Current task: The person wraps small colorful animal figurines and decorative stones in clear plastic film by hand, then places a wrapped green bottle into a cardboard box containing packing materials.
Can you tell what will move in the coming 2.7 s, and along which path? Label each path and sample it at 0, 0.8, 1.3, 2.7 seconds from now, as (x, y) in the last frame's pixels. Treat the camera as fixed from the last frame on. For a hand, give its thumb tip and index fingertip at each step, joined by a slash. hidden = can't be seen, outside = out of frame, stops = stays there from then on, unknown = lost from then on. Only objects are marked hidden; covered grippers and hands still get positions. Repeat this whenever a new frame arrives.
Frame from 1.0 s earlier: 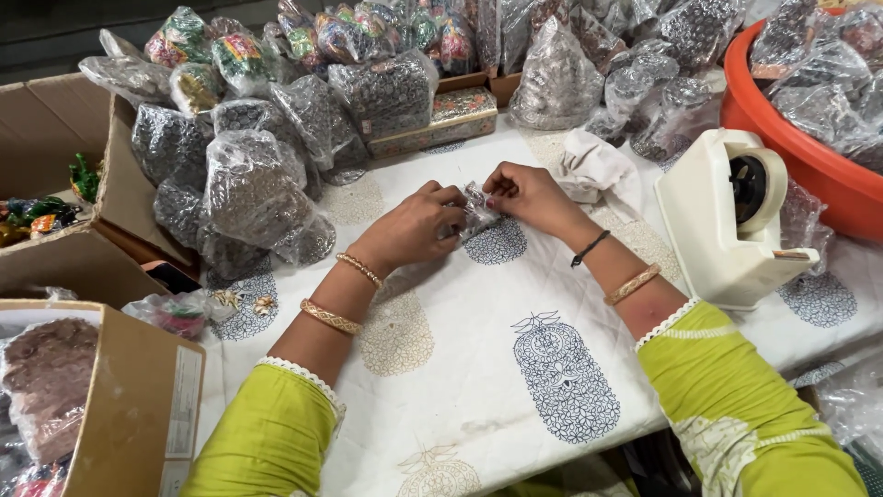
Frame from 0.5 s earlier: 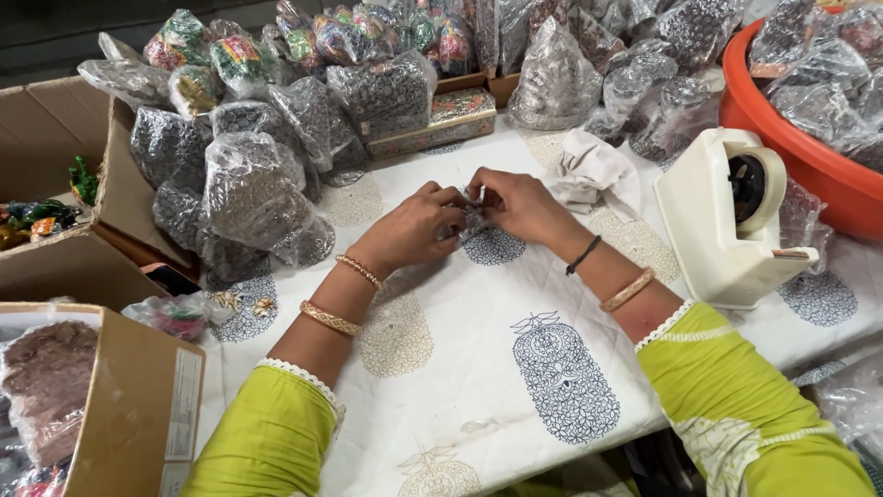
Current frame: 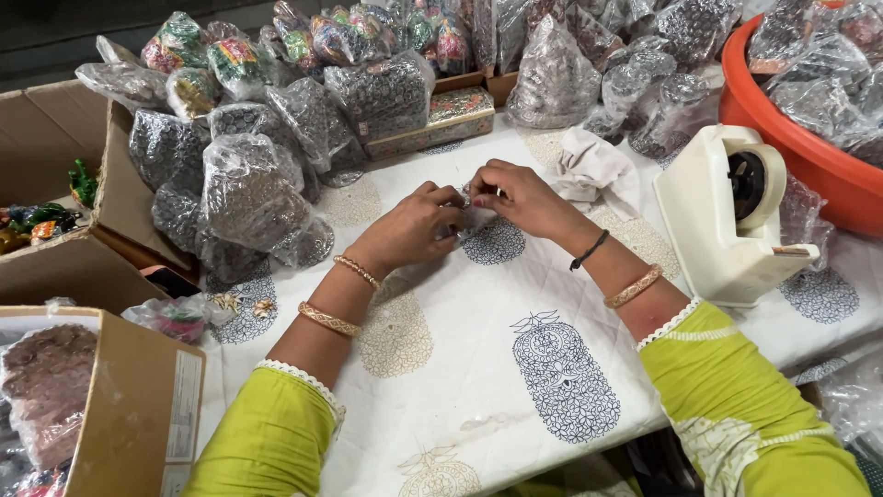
left hand: (456, 246)/(461, 227) (457, 246)/(463, 228) (456, 242)/(467, 208) (456, 240)/(471, 220)

